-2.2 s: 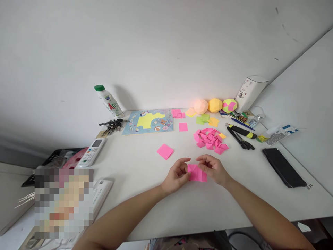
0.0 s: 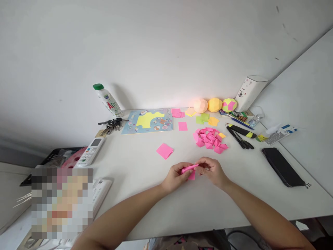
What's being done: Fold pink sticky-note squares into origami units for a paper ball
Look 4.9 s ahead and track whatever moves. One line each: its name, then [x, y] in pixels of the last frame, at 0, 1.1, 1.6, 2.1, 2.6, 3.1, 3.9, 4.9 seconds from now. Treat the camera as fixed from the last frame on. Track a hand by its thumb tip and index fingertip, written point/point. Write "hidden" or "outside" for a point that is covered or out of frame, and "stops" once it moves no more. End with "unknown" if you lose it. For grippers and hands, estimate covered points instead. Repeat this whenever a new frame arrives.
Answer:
left hand: [192, 170]/[194, 168] [191, 171]/[192, 168] [192, 171]/[193, 169] [191, 171]/[193, 169] [192, 171]/[192, 169] [193, 171]/[194, 168] [188, 167]/[188, 159] [191, 168]/[190, 171]

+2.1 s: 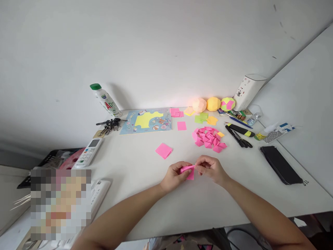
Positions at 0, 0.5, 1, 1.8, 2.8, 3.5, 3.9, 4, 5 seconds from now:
left hand: [190, 170]/[192, 168] [191, 170]/[192, 168] [192, 171]/[193, 167] [187, 166]/[187, 158] [190, 167]/[189, 170] stops
right hand: [196, 167]/[198, 169] [197, 167]/[198, 170] [194, 169]/[190, 167] [195, 167]/[193, 165] [194, 169]/[191, 171] [194, 168]/[193, 173] stops

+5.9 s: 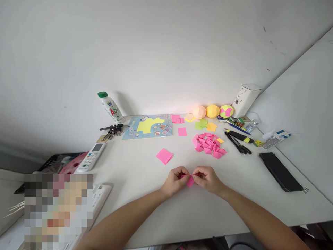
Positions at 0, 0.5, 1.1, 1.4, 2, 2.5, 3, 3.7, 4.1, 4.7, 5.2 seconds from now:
left hand: [191, 176]/[188, 178] [187, 172]/[187, 173] [193, 180]/[188, 181] [191, 176]/[185, 178] [188, 172]/[185, 176] [191, 176]/[191, 177] [194, 182]/[192, 172] [190, 178]/[194, 169] [191, 177]/[194, 171] [192, 178]/[196, 178] [192, 178]/[195, 180]
right hand: [194, 177]/[195, 181] [201, 171]/[203, 175] [195, 178]/[195, 182] [202, 169]/[202, 172] [197, 168]/[198, 170] [194, 174]/[191, 174] [194, 174]/[190, 169] [194, 173]/[196, 176] [194, 173]/[195, 176] stops

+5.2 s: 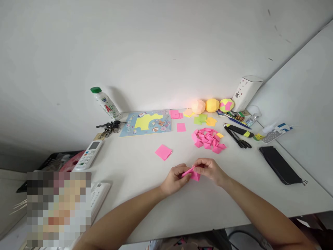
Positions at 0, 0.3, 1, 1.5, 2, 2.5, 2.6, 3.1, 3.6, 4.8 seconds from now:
left hand: [192, 174]/[194, 175] [192, 174]/[194, 176] [190, 171]/[190, 179] [191, 172]/[189, 179] [191, 172]/[191, 168] [191, 170]/[191, 169] [191, 171]/[190, 169] [189, 168]/[188, 171] stops
right hand: [194, 169]/[194, 169] [194, 169]/[194, 169] [195, 166]/[194, 168] [194, 169]/[194, 171] [199, 161]/[195, 166] [193, 169]/[191, 169] stops

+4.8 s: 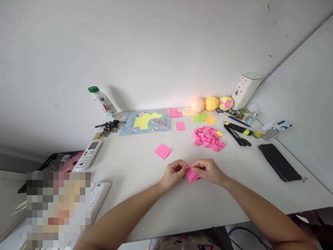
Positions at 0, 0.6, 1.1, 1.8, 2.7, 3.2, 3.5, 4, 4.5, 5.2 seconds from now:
left hand: [188, 167]/[188, 169] [185, 163]/[185, 165] [192, 170]/[189, 173] [189, 165]/[187, 169] [188, 163]/[184, 157] [188, 165]/[185, 159] [189, 166]/[185, 158] [187, 166]/[188, 159] [190, 170]/[192, 162] [190, 170]/[192, 163]
right hand: [193, 169]/[191, 172] [194, 168]/[195, 172] [193, 172]/[194, 175] [192, 168]/[193, 174] [194, 162]/[191, 163] [193, 164]/[192, 169] [192, 167]/[195, 169] [193, 166]/[191, 163] [193, 165]/[191, 165] [193, 167]/[191, 167]

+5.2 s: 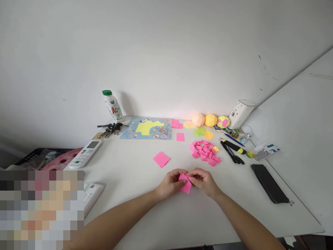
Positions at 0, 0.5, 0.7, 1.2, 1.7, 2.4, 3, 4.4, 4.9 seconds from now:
left hand: [187, 181]/[189, 174] [187, 181]/[189, 176] [187, 181]/[189, 175] [187, 181]/[189, 176] [186, 181]/[187, 174] [187, 180]/[187, 174] [186, 178]/[187, 174] [185, 177]/[186, 180] [187, 180]/[185, 183]
right hand: [190, 178]/[188, 178] [189, 178]/[188, 178] [190, 178]/[188, 179] [189, 178]/[188, 179] [190, 178]/[185, 177] [190, 178]/[186, 177] [189, 180]/[185, 177] [190, 178]/[188, 182] [190, 182]/[192, 186]

